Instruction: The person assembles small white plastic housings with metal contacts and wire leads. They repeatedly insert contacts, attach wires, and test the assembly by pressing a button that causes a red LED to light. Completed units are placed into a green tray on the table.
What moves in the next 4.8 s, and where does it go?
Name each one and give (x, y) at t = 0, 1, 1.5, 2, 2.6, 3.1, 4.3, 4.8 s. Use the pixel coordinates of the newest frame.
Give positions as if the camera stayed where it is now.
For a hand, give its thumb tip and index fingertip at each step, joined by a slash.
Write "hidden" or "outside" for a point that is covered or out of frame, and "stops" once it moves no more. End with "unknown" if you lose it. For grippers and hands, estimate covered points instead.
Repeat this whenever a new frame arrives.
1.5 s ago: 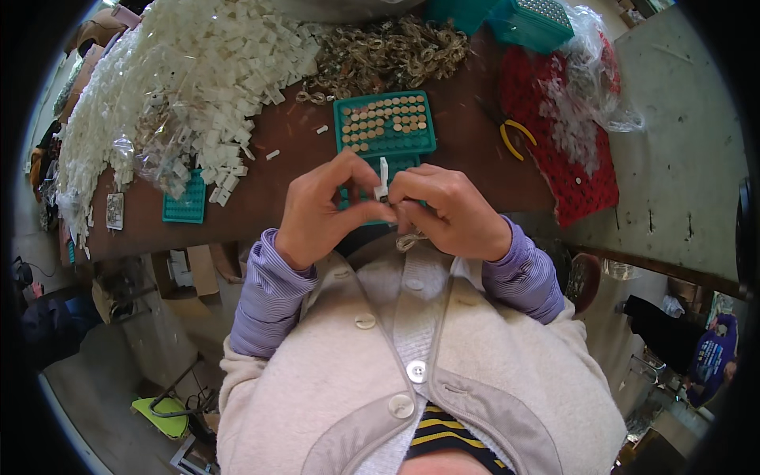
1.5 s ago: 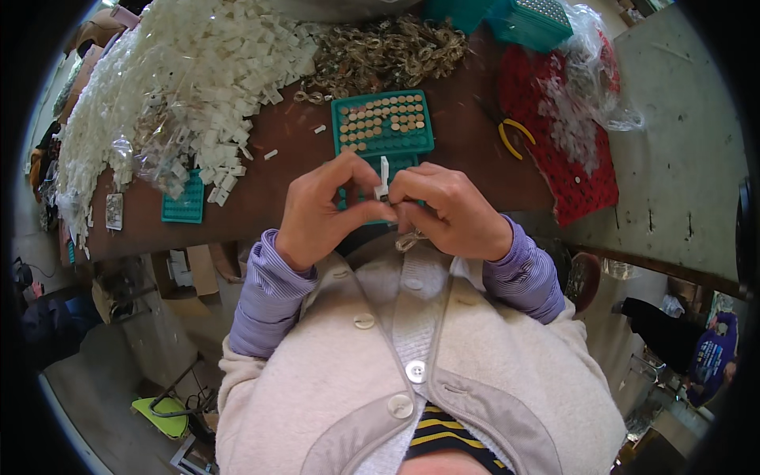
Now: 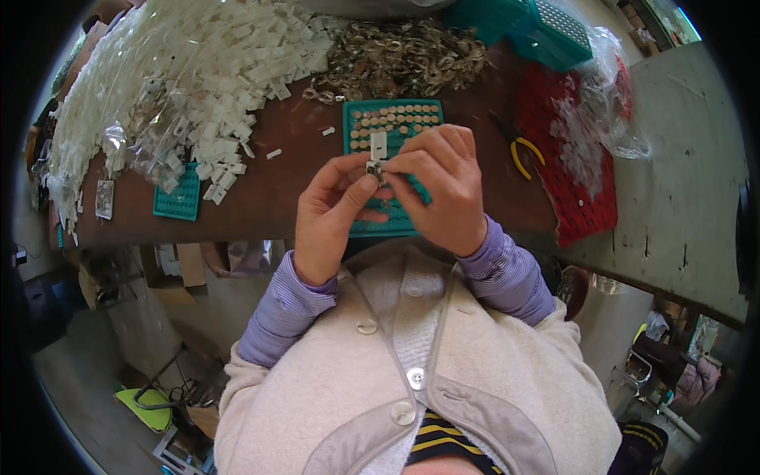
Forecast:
white plastic battery housing: (378, 156) (360, 163) (390, 176) (413, 183) (476, 169) (453, 161) (392, 165) (402, 178)
coiled LED wire lead: (385, 202) hidden hidden (410, 224) (483, 206) (473, 193) hidden hidden
coiled LED wire lead: hidden hidden hidden hidden hidden hidden (542, 103) (477, 181)
left hand: (368, 177)/(370, 155) (364, 188)/(358, 165) (395, 201)/(388, 180) (402, 195)/(411, 181) (470, 167)/(470, 169) (445, 157)/(459, 150) (395, 137)/(418, 148) (446, 176)/(439, 135)
right hand: (392, 176)/(397, 168) (382, 171)/(383, 164) (402, 193)/(402, 180) (432, 177)/(442, 172) (496, 193)/(511, 178) (505, 167)/(514, 168) (532, 122)/(533, 113) (483, 173)/(480, 157)

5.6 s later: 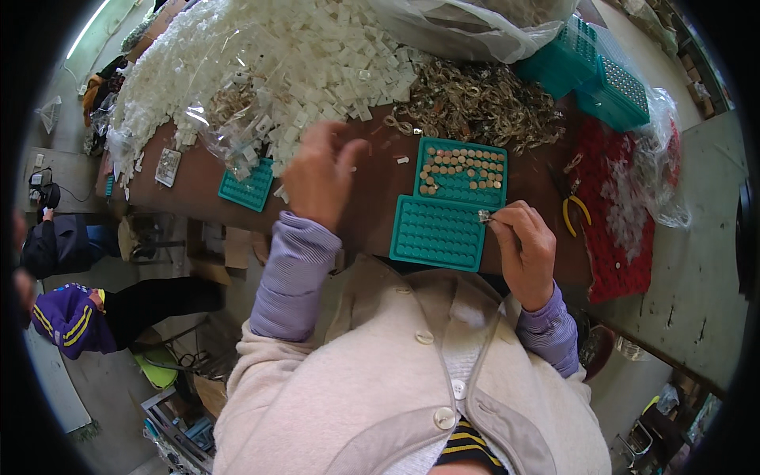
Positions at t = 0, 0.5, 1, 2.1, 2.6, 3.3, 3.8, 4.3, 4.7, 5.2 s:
white plastic battery housing: hidden (337, 117) (374, 147) (424, 211) (433, 206) (420, 201) (396, 184) (400, 186) (403, 187) (438, 198)
coiled LED wire lead: (486, 217) (462, 234) (423, 201) hidden hidden hidden (413, 223) (419, 224) (418, 228) (432, 240)
left hand: (362, 141)/(339, 130) (331, 143)/(321, 135) (376, 165)/(380, 149) (426, 238)/(412, 221) (433, 220)/(432, 213) (414, 219)/(418, 210) (390, 199)/(395, 191) (392, 198)/(399, 192) (391, 200)/(402, 191) (427, 221)/(429, 197)
right hand: (493, 222)/(497, 221) (453, 214)/(453, 212) (406, 160)/(405, 166) (438, 245)/(442, 240) (456, 234)/(466, 237) (423, 230)/(426, 221) (448, 190)/(447, 186) (446, 191)/(449, 187) (440, 189)/(439, 186) (445, 215)/(447, 211)

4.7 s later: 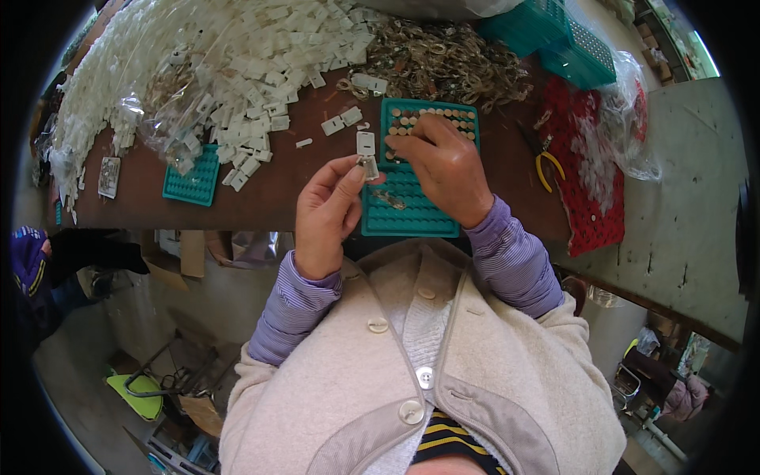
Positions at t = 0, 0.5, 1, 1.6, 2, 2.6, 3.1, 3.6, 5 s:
white plastic battery housing: (367, 154) (410, 161) (381, 157) (402, 160) (429, 173) (445, 192) (493, 183) (494, 164) (452, 163)
coiled LED wire lead: (388, 198) (407, 209) (384, 210) (402, 213) (424, 229) (431, 240) (472, 210) (508, 183) (432, 204)
left hand: (355, 170)/(365, 159) (400, 188)/(398, 162) (372, 175)/(378, 165) (402, 184)/(397, 164) (427, 205)/(421, 182) (430, 201)/(439, 191) (487, 182)/(483, 187) (490, 165)/(494, 152) (439, 134)/(464, 158)
right hand: (407, 153)/(407, 150) (421, 179)/(424, 174) (417, 163)/(413, 153) (425, 174)/(428, 165) (441, 187)/(443, 183) (464, 184)/(469, 178) (492, 200)/(516, 207) (575, 158)/(577, 159) (544, 134)/(558, 134)

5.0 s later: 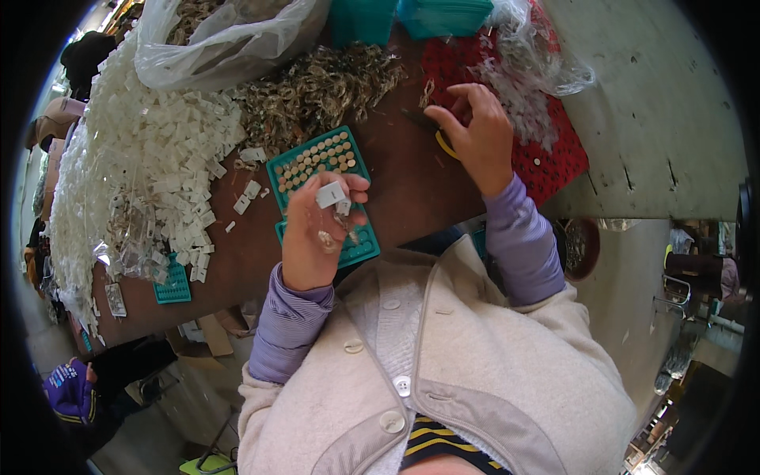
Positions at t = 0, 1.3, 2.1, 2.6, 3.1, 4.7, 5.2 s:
white plastic battery housing: (330, 195) (313, 240) (257, 256) (275, 257) (282, 260) hidden hidden
white plastic battery housing: (247, 197) (247, 197) (290, 246) (296, 219) (312, 235) (313, 233) (319, 234)
coiled LED wire lead: (328, 240) hidden (272, 310) (299, 293) hidden (310, 301) (309, 300)
coiled LED wire lead: (426, 94) (354, 212) (304, 243) (341, 261) (363, 279) (361, 237) (356, 241)
left hand: (306, 178)/(342, 184) (346, 221)/(335, 206) (281, 246)/(281, 246) (306, 240)/(292, 225) (324, 259)/(303, 243) (319, 245)/(320, 230) (319, 247)/(327, 232)
right hand: (436, 106)/(452, 98) (362, 216)/(365, 213) (316, 240)/(313, 240) (328, 239)/(328, 233) (343, 253)/(339, 255) (348, 236)/(342, 234) (346, 244)/(345, 238)

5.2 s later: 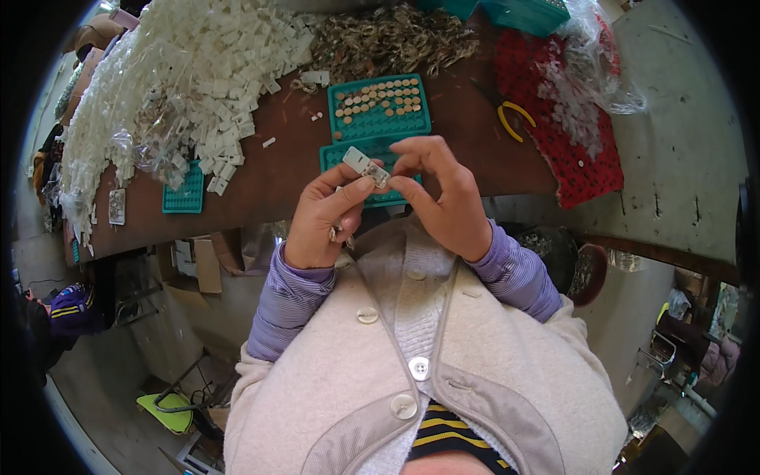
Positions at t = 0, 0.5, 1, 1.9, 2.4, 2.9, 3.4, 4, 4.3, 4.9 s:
white plastic battery housing: hidden (338, 196) (342, 208) (306, 194) (315, 198) (329, 183) (298, 173) (337, 177) (342, 182) (405, 192)
white plastic battery housing: (366, 166) (363, 172) (370, 185) (302, 128) (320, 134) (350, 139) (308, 132) (365, 141) (374, 151) (444, 144)
coiled LED wire lead: (335, 233) (351, 243) (332, 231) (304, 213) (315, 219) (335, 229) (309, 216) (344, 225) (361, 221) (395, 213)
coiled LED wire lead: (403, 182) (397, 184) (420, 186) (337, 170) (347, 177) (366, 193) (331, 182) (370, 200) (371, 203) (416, 170)
left hand: (363, 179)/(373, 168) (374, 184)/(370, 164) (377, 192)/(371, 172) (294, 149)/(309, 131) (318, 157)/(325, 138) (357, 171)/(357, 151) (316, 153)/(320, 144) (367, 166)/(365, 150) (368, 168)/(378, 159) (426, 151)/(426, 160)
right hand: (394, 181)/(395, 173) (391, 185)/(396, 178) (388, 190)/(394, 187) (358, 125)/(357, 121) (356, 142)/(351, 135) (363, 154)/(357, 148) (348, 121)/(340, 116) (379, 159)/(374, 143) (389, 147)/(389, 132) (437, 164)/(457, 159)

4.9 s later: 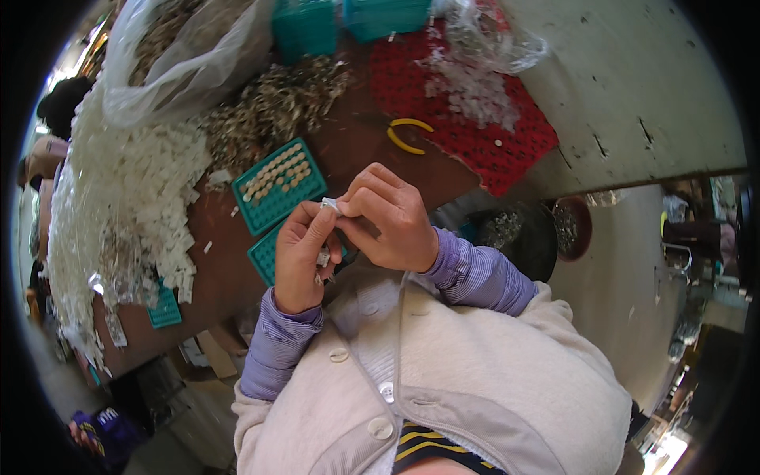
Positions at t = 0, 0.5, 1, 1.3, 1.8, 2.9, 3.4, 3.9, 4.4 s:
white plastic battery housing: (323, 255) (306, 206) (309, 263) (298, 251) (282, 232) (267, 244) (270, 256) (274, 268) (287, 258)
white plastic battery housing: (330, 205) (332, 181) (320, 212) (318, 215) (305, 212) (247, 237) (290, 227) (279, 258) (293, 248)
coiled LED wire lead: (321, 278) (316, 254) (309, 289) (302, 290) hidden (264, 272) hidden hidden hidden
coiled LED wire lead: (325, 233) (349, 194) (349, 231) (322, 250) hidden (286, 278) hidden hidden hidden
coiled LED wire lead: hidden hidden hidden hidden hidden (338, 152) (344, 157) (354, 227) (336, 229)
left hand: (326, 212)/(332, 218) (334, 192)/(334, 172) (314, 219)/(328, 202) (308, 222)/(323, 210) (295, 217)/(308, 218) (243, 213)/(276, 196) (308, 208)/(319, 197) (306, 240)/(298, 230) (319, 243)/(312, 232)
right hand: (338, 220)/(350, 212) (428, 124)/(432, 125) (346, 207)/(351, 203) (338, 218)/(344, 218) (321, 209)/(320, 203) (360, 142)/(354, 132) (355, 156)/(357, 148) (323, 233)/(313, 214) (339, 237)/(321, 234)

